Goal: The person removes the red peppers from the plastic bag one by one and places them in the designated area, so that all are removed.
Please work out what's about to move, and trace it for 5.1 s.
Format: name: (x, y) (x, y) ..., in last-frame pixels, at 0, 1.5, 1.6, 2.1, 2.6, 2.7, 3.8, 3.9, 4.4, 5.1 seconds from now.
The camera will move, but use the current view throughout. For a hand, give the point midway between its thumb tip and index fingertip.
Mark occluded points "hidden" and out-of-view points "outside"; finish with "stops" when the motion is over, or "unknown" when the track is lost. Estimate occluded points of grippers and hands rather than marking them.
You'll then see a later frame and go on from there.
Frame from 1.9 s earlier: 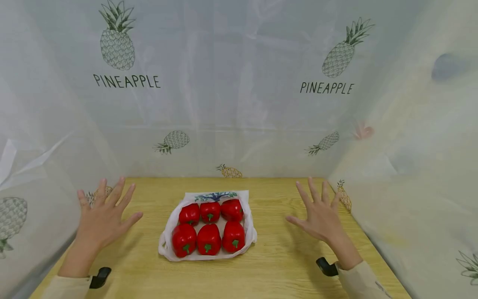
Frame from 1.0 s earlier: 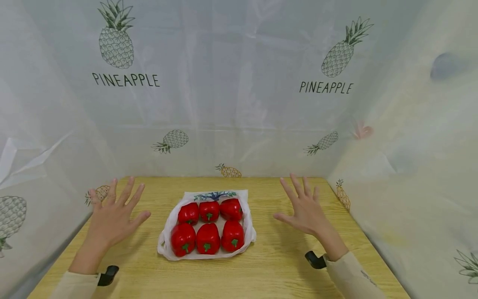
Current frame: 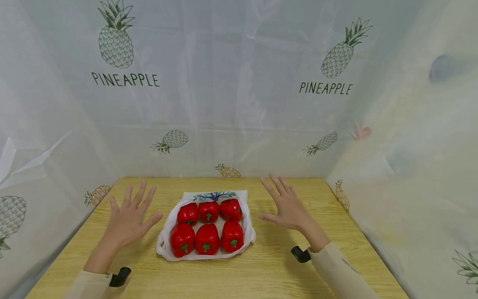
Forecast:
left hand: (155, 202) (167, 207) (167, 208) (170, 212) (172, 216) (172, 216) (173, 222) stops
right hand: (262, 200) (240, 209) (239, 210) (233, 213) (229, 218) (228, 219) (225, 230) (225, 230) (227, 237) (229, 237)

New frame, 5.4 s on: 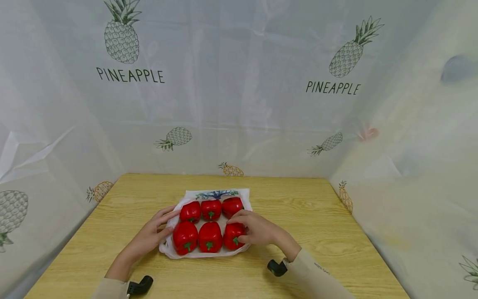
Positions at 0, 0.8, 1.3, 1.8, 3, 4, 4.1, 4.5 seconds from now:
red bell pepper: (235, 236) (234, 235) (235, 235) (234, 235) (254, 207) (270, 202) stops
right hand: (232, 236) (232, 236) (232, 237) (232, 237) (254, 208) (271, 200) stops

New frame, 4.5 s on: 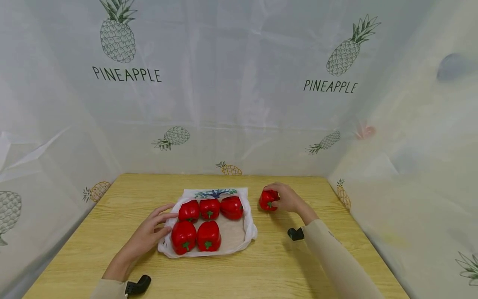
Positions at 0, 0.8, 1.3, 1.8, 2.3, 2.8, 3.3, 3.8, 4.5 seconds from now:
right hand: (270, 199) (269, 198) (270, 198) (269, 195) (253, 197) (234, 211) (222, 221) (210, 231) (205, 240)

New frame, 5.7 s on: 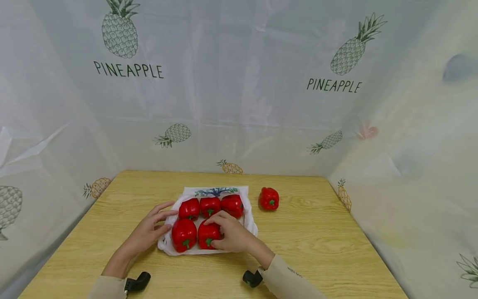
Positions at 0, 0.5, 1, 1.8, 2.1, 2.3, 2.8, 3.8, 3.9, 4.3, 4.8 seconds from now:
red bell pepper: (210, 236) (210, 235) (213, 228) (230, 215) (241, 207) (251, 199) (273, 185) (291, 190) (291, 191) (293, 198) (293, 201)
right hand: (206, 238) (207, 238) (211, 230) (231, 218) (241, 209) (250, 202) (274, 190) (293, 191) (295, 193) (297, 199) (296, 201)

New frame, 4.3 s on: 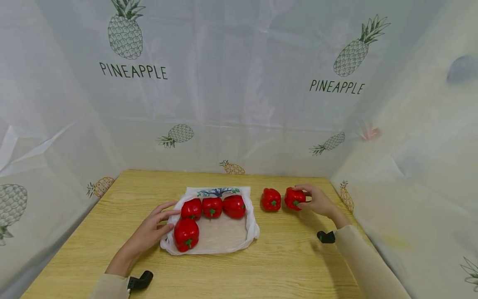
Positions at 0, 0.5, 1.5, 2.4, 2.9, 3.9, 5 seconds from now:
right hand: (299, 200) (298, 202) (299, 203) (287, 192) (267, 195) (214, 222) (191, 234)

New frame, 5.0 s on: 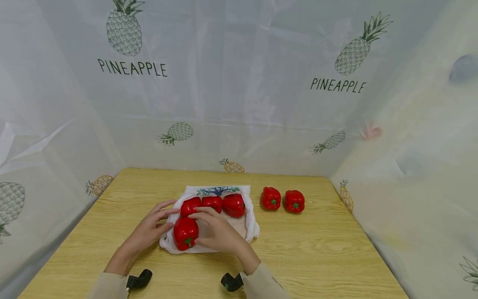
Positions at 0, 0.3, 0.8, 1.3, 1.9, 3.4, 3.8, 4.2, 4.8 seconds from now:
red bell pepper: (186, 233) (186, 233) (186, 233) (186, 233) (186, 234) (187, 234) (187, 233) (189, 231) (194, 226)

